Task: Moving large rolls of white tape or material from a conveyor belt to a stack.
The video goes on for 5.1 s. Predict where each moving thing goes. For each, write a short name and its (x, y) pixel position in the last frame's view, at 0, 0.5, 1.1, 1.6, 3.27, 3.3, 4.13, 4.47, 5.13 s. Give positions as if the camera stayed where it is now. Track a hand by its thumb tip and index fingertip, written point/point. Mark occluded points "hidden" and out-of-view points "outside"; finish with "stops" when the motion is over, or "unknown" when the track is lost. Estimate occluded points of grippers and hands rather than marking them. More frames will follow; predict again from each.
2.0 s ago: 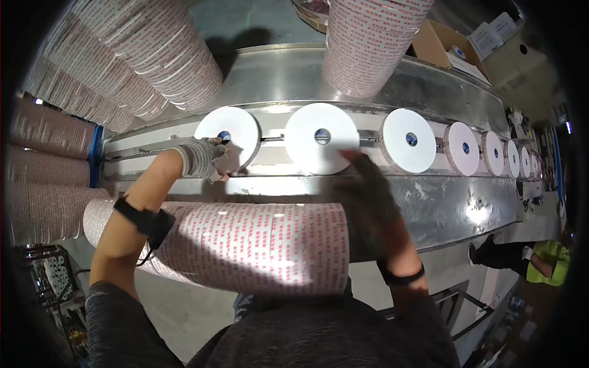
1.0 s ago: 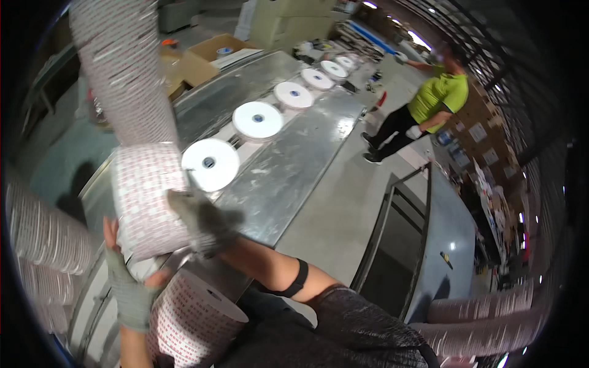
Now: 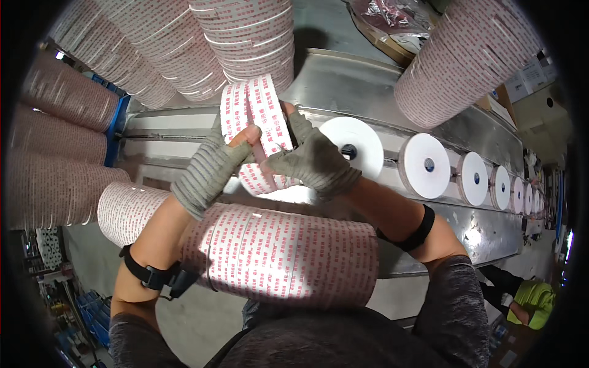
long stack of red-printed tape rolls: (253, 253) (253, 253) (267, 241) (196, 245) (223, 237) stops
white tape roll: (273, 124) (287, 142) (367, 175) (367, 175) (367, 175) (367, 175) hidden hidden hidden
white tape roll: (239, 129) (201, 138) (468, 181) (468, 181) (468, 181) (468, 181) (468, 181) (468, 181) hidden
white tape roll: hidden hidden (342, 257) (392, 199) (408, 163) stops
white tape roll: hidden hidden hidden hidden (304, 147) (315, 150) (327, 146) stops
white tape roll: hidden hidden hidden hidden (250, 121) (255, 124) (268, 136) (489, 189) (489, 189)
white tape roll: hidden hidden hidden hidden (224, 117) (230, 119) (171, 133) (178, 129) (450, 179)
white tape roll: hidden hidden hidden hidden (204, 113) (208, 113) (157, 141) (128, 145) (270, 112)
left hand: (253, 122)/(256, 123) (199, 180)/(210, 148) (269, 277)/(294, 218) (282, 294)/(305, 235) (222, 114)/(220, 105) (222, 116)/(222, 113) (158, 124)/(171, 117) (118, 130)/(138, 123) (164, 230)/(185, 153)
right hand: (268, 162)/(275, 105) (280, 181)/(281, 138) (324, 279)/(354, 250) (440, 241)/(427, 213) (280, 176)/(292, 146) (277, 174)/(290, 150) (205, 166)/(223, 125) (175, 162)/(193, 125) (261, 194)/(295, 153)

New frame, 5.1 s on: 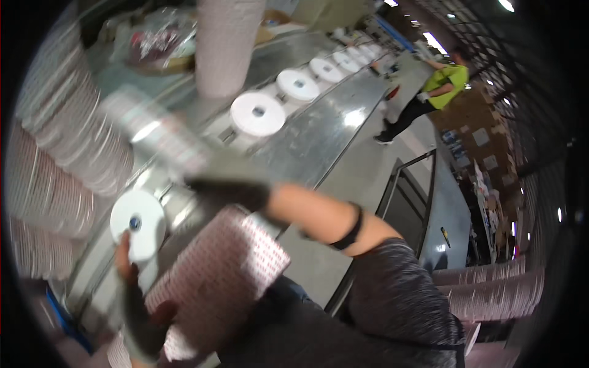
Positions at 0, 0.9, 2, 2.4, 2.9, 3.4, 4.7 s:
long stack of red-printed tape rolls: (207, 285) (202, 291) (173, 323) (173, 323) (173, 323) (173, 323) (180, 325)
white tape roll: (156, 133) (232, 107) (232, 107) (232, 107) (232, 107) (232, 107) hidden
white tape roll: hidden hidden (194, 145) (150, 165) (216, 121) stops
white tape roll: hidden hidden (177, 162) (116, 183) (123, 184) (151, 170) (151, 170)
white tape roll: hidden hidden (145, 215) (116, 224) (138, 212) (130, 215) (221, 144)
white tape roll: hidden hidden (123, 217) (97, 232) (119, 223) (112, 226) (151, 199)
white tape roll: hidden hidden (222, 272) (222, 272) (222, 272) (222, 272) (210, 204)
left hand: (164, 297)/(122, 235) (240, 296)/(190, 242) (158, 223)/(125, 191) (118, 219)/(104, 204) (136, 208)/(112, 195) (126, 216)/(98, 208) (126, 355)/(108, 348)
right hand: (192, 194)/(186, 157) (272, 274)/(258, 220) (183, 207)/(176, 182) (192, 202)/(183, 167) (155, 226)/(143, 179) (146, 236)/(138, 187) (242, 194)/(219, 192)

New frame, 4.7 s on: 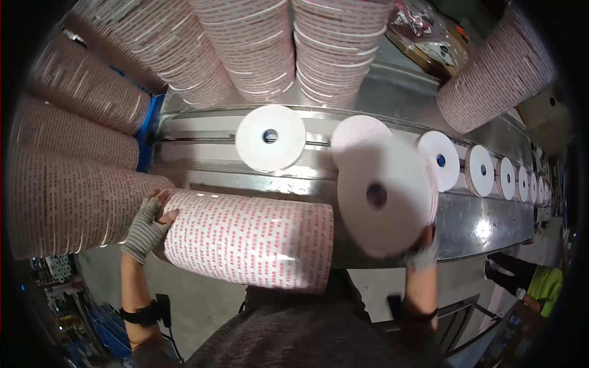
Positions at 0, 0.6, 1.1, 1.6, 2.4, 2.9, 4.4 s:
long stack of red-printed tape rolls: (244, 239) (248, 236) (342, 242) (364, 237) (333, 248) stops
white tape roll: (385, 195) (225, 135) (271, 149) hidden hidden hidden hidden
white tape roll: hidden hidden hidden hidden (435, 153) (377, 132) (392, 137)
white tape roll: hidden hidden hidden hidden (410, 124) (255, 116) (330, 117)
white tape roll: hidden hidden hidden hidden (399, 104) (231, 116) (228, 122)
left hand: (173, 215)/(162, 194) (170, 220)/(165, 196) (247, 225)/(232, 202) (334, 250)/(347, 195) (368, 163)/(361, 92) (261, 125)/(250, 108) (225, 145)/(220, 124)
right hand: (415, 214)/(397, 194) (216, 176)/(213, 143) (386, 277)/(411, 239) (406, 262)/(430, 229) (438, 175)/(453, 150) (376, 177)/(367, 123) (323, 155)/(318, 122)

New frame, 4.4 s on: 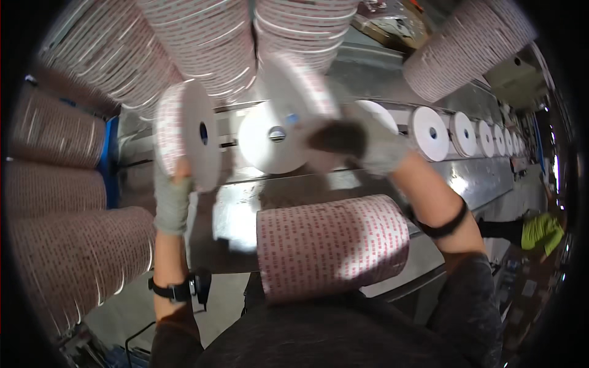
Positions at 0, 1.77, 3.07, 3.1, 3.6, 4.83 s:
long stack of red-printed tape rolls: (331, 247) (407, 146) (313, 256) (313, 256) (313, 256) (316, 243)
white tape roll: hidden (355, 257) (183, 158) (197, 150) (235, 141) (235, 141)
white tape roll: hidden (308, 258) (164, 200) (161, 199) (156, 196) (348, 149)
left hand: (190, 162)/(178, 139) (328, 264)/(317, 194) (146, 211)/(155, 198) (141, 214)/(151, 200) (134, 225)/(149, 208) (323, 279)/(257, 226)
right hand: (302, 153)/(289, 118) (417, 177)/(404, 158) (200, 199)/(192, 148) (205, 195)/(196, 145) (178, 240)/(155, 185) (358, 270)/(369, 218)

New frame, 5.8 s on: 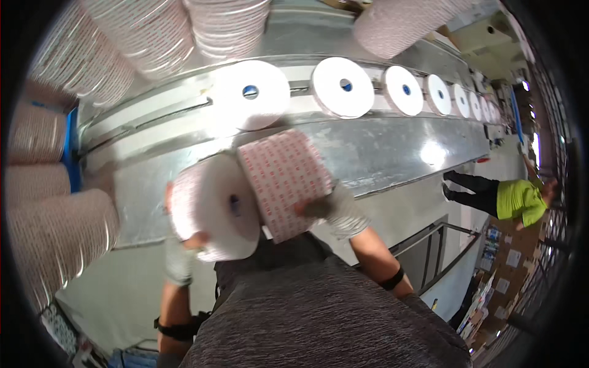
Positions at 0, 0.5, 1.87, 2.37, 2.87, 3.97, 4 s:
white tape roll: (202, 210) (187, 124) (113, 142) (133, 135) (133, 135) hidden hidden
white tape roll: hidden hidden (194, 214) (205, 199) (211, 175) (157, 113) (157, 113)
white tape roll: hidden hidden hidden (184, 216) (162, 212) (90, 145) (92, 145)
left hand: (204, 236)/(175, 202) (218, 189)/(164, 144) (132, 170)/(123, 145) (206, 255)/(169, 214) (155, 231)/(160, 217) (118, 258)/(121, 250) (118, 267)/(121, 261)
right hand: (292, 214)/(296, 164) (208, 184)/(249, 103) (199, 215)/(173, 179) (207, 239)/(201, 190) (234, 206)/(233, 172) (101, 179)/(90, 156) (104, 181)/(94, 157)

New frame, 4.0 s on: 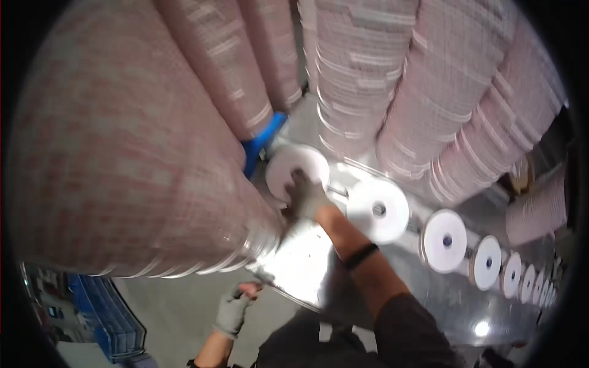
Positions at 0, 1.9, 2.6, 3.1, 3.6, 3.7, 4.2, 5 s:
long stack of red-printed tape rolls: (129, 166) (432, 307) (469, 339) (485, 334) (478, 329) (478, 329) (478, 329) (464, 327)
white tape roll: hidden hidden (478, 335) (475, 333) (454, 246) (447, 248) (477, 264) hidden
left hand: (251, 290)/(255, 286) (225, 186)/(239, 194) (481, 351)/(502, 320) (483, 351)/(501, 319) (470, 353)/(484, 332) (415, 317)/(434, 285) (307, 203)/(298, 188) (247, 239)/(239, 222)
right hand: (285, 211)/(289, 184) (517, 324)/(514, 311) (464, 351)/(478, 331) (474, 349)/(477, 332) (435, 278)/(439, 237) (428, 277)/(428, 242) (493, 329)/(492, 316) (502, 339)/(504, 324)

